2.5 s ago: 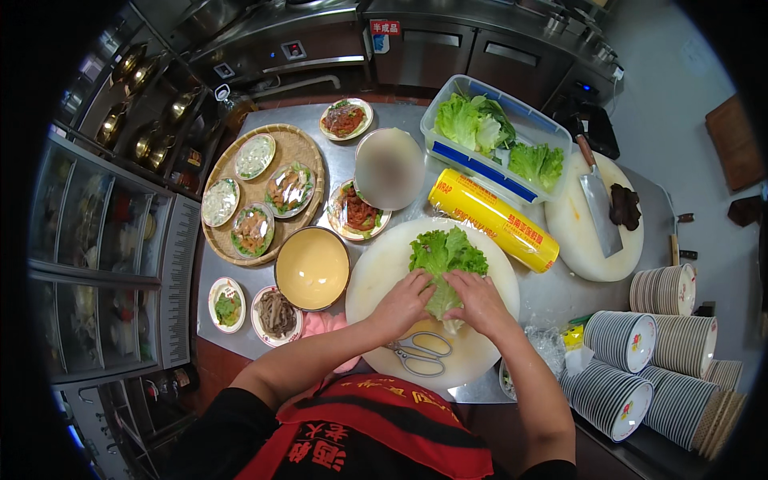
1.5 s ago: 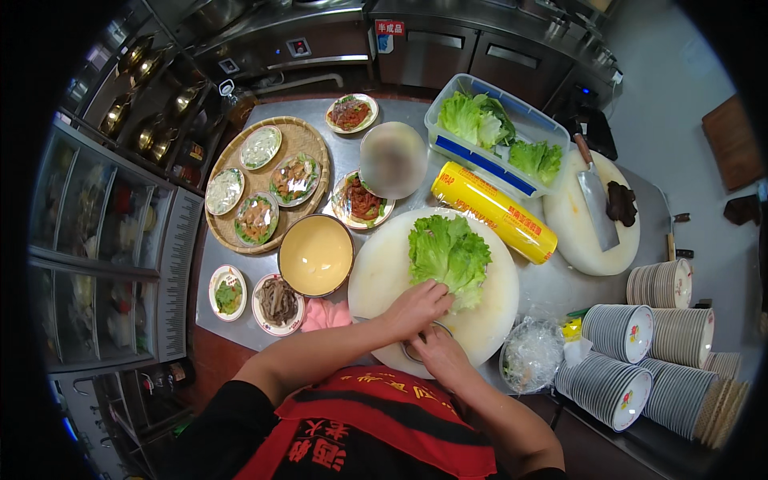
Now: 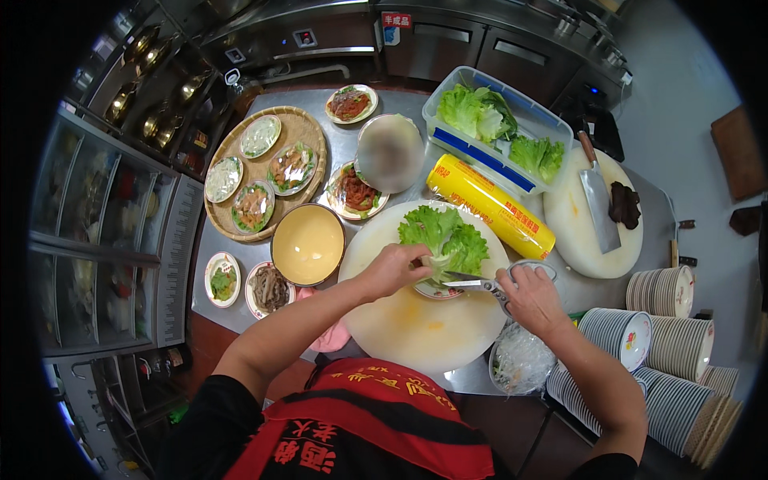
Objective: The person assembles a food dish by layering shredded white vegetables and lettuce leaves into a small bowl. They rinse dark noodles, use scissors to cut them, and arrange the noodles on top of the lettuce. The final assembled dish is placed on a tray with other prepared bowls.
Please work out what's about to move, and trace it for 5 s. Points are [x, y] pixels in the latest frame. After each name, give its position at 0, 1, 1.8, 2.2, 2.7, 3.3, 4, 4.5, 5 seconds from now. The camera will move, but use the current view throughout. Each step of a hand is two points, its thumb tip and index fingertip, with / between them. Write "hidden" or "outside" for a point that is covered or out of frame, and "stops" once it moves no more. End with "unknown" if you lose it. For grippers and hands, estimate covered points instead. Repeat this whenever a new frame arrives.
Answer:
grey-handled kitchen scissors: [492, 284] [467, 273] [453, 323] [412, 330] [417, 336] stops
pale lettuce stem ends: [434, 265] [431, 262] [419, 207] [501, 150] [520, 148] stops
left hand: [428, 275]/[428, 263] [431, 270]/[431, 259] [416, 224]/[416, 213] [501, 151]/[494, 141] [464, 182]/[458, 166] [432, 249]/[424, 245] [429, 260]/[417, 239] [401, 279]/[418, 269] [413, 282]/[422, 270]
right hand: [512, 293]/[504, 274] [479, 286]/[470, 264] [463, 344]/[459, 319] [422, 347]/[417, 328] [484, 295]/[496, 287] [490, 263]/[497, 267] [461, 271]/[471, 271] [462, 254]/[456, 230] [459, 257]/[464, 236]

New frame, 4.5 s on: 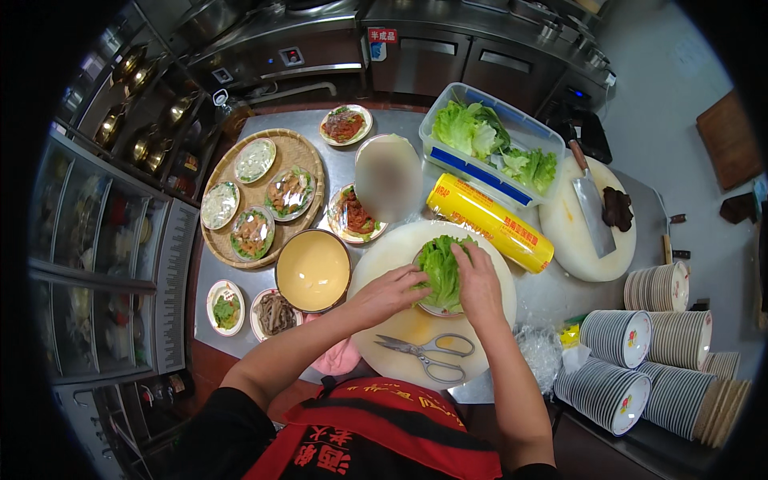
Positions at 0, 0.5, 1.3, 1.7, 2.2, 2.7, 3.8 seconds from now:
red-patterned white bowl of dark noodles: [276, 314] [276, 314] [276, 314] [276, 314] [276, 314] [276, 314] [262, 326]
left hand: [409, 300]/[424, 290] [420, 303]/[429, 290] [436, 265]/[435, 234] [453, 291]/[461, 266] [446, 295]/[453, 278] [399, 294]/[416, 282] [274, 327]/[268, 324]
right hand: [466, 272]/[459, 249] [463, 275]/[467, 254] [482, 279]/[486, 274] [470, 288]/[475, 273] [466, 270]/[463, 260] [454, 302]/[457, 286] [404, 355]/[396, 345]

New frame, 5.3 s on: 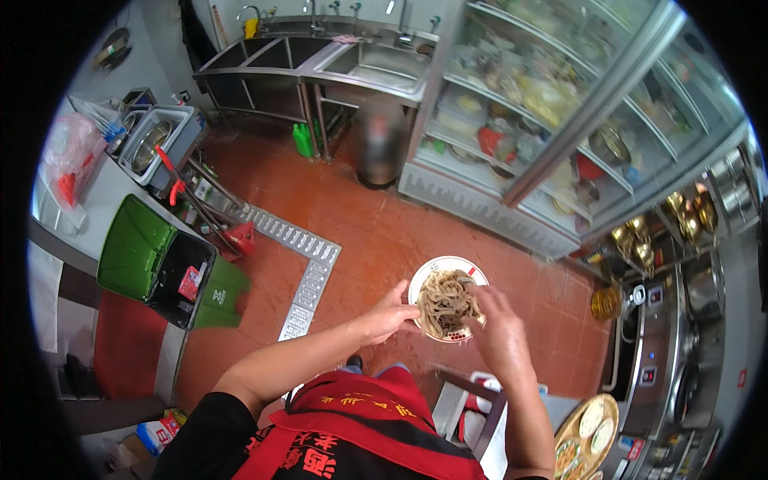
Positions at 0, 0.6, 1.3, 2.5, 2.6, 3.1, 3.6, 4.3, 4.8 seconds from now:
red-patterned white bowl of dark noodles: [449, 299] [381, 87] [371, 45] [384, 55] stops
chrome faucet handle: hidden hidden [411, 43] [402, 18] stops
left hand: [420, 313]/[422, 290] [365, 128]/[363, 120] [359, 67]/[362, 69] [374, 74]/[377, 76] [374, 71]/[377, 74] [374, 75]/[377, 76] [370, 74]/[372, 75] stops
right hand: [471, 322]/[475, 292] [404, 103]/[402, 99] [418, 47]/[423, 51] [387, 60]/[386, 55] [383, 61]/[382, 54] [379, 67]/[384, 65] [371, 64]/[379, 58] [370, 62]/[377, 55] [371, 68]/[375, 65]

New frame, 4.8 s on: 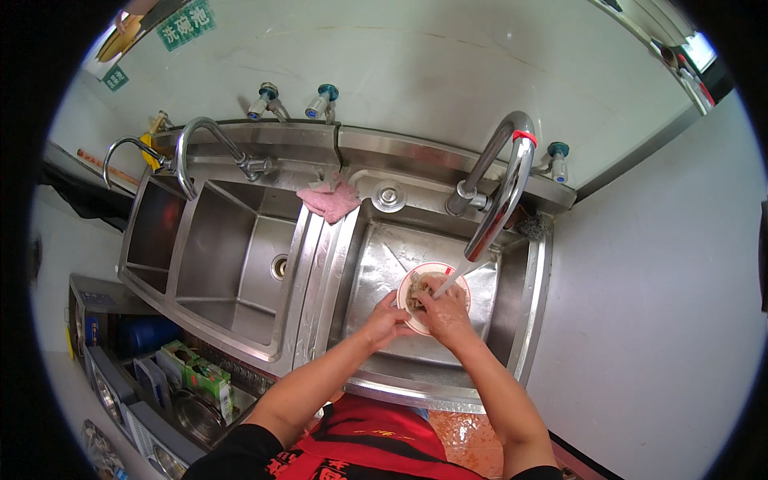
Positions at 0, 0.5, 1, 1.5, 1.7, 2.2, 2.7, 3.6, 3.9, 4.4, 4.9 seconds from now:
red-patterned white bowl of dark noodles: [433, 299] [433, 303] [431, 292] [432, 299] [436, 296] [433, 294] [434, 302] [440, 296] [434, 299] [425, 313] [489, 325]
left hand: [409, 317]/[412, 294] [408, 319]/[409, 296] [405, 313]/[405, 289] [408, 318]/[409, 294] [410, 317]/[412, 292] [409, 316]/[410, 290] [407, 308]/[412, 296] [404, 273]/[421, 274] [406, 273]/[420, 277] [411, 288]/[417, 298] [484, 305]/[486, 297]
right hand: [416, 311]/[421, 294] [414, 298]/[421, 292] [407, 297]/[418, 271] [420, 304]/[423, 282] [416, 298]/[422, 276] [423, 292]/[428, 276] [421, 285]/[429, 279] [416, 305]/[421, 274] [414, 297]/[423, 286] [410, 304]/[416, 305] [472, 310]/[474, 308]

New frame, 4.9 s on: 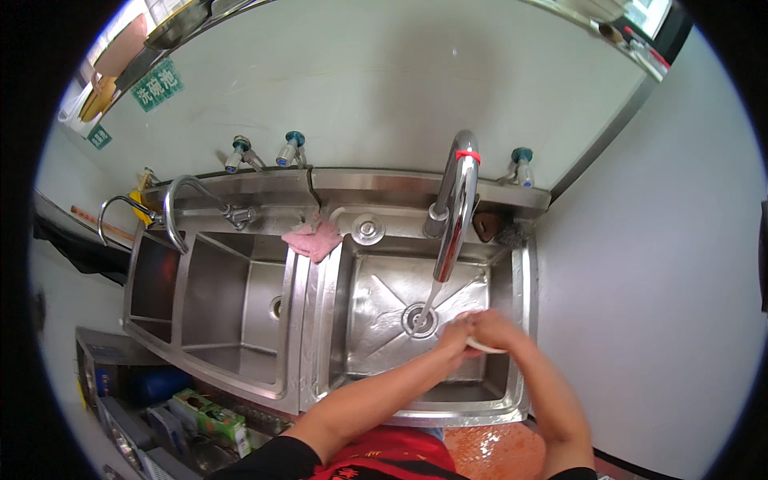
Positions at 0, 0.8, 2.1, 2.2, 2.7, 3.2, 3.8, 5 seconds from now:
red-patterned white bowl of dark noodles: [482, 337] [490, 229] [424, 342] [416, 352] [413, 351] [406, 343] [498, 443] outside
left hand: [473, 320]/[475, 311] [473, 208]/[483, 212] [401, 329]/[412, 326] [390, 335]/[402, 333] [386, 338]/[395, 337] [395, 310]/[403, 320] [511, 429]/[514, 425] outside
right hand: [463, 326]/[466, 324] [471, 219]/[472, 217] [431, 315]/[438, 292] [465, 262]/[470, 245] [458, 256]/[461, 234] [393, 345]/[394, 346] [488, 439]/[492, 429] outside

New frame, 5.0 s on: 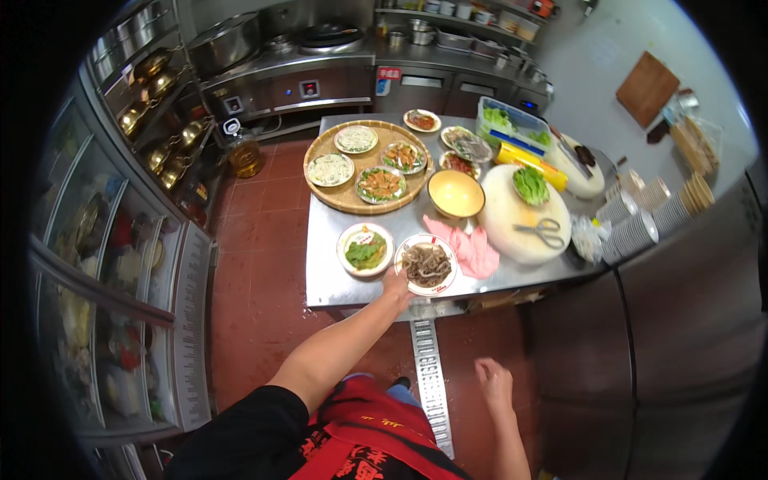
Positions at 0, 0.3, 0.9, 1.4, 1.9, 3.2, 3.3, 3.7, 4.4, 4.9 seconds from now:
grey-handled kitchen scissors: [541, 232] [541, 232] [541, 232] [541, 232] [541, 232] [495, 259] [483, 262] [469, 268] [461, 263] [501, 248]
red-patterned white bowl of dark noodles: [425, 265] [423, 251] stops
small bunch of dark noodle strands: hidden hidden [429, 239] [442, 203] [426, 185] [416, 248] [414, 249] [412, 252] [418, 254] [423, 229]
left hand: [403, 270]/[405, 264] [402, 262]/[403, 259] [430, 252]/[427, 238] [451, 181]/[447, 182] [425, 156]/[423, 157] [400, 248]/[406, 247] [399, 250]/[404, 249] [399, 254]/[404, 251] [408, 258]/[411, 257] [415, 232]/[418, 229]
right hand: [477, 365]/[477, 363] [448, 267]/[445, 259] [444, 242]/[442, 237] [446, 231]/[434, 225] [438, 216]/[426, 215] [495, 270]/[481, 274] [486, 276]/[470, 278] [467, 274]/[461, 289] [456, 270]/[457, 283] [506, 267]/[497, 248]

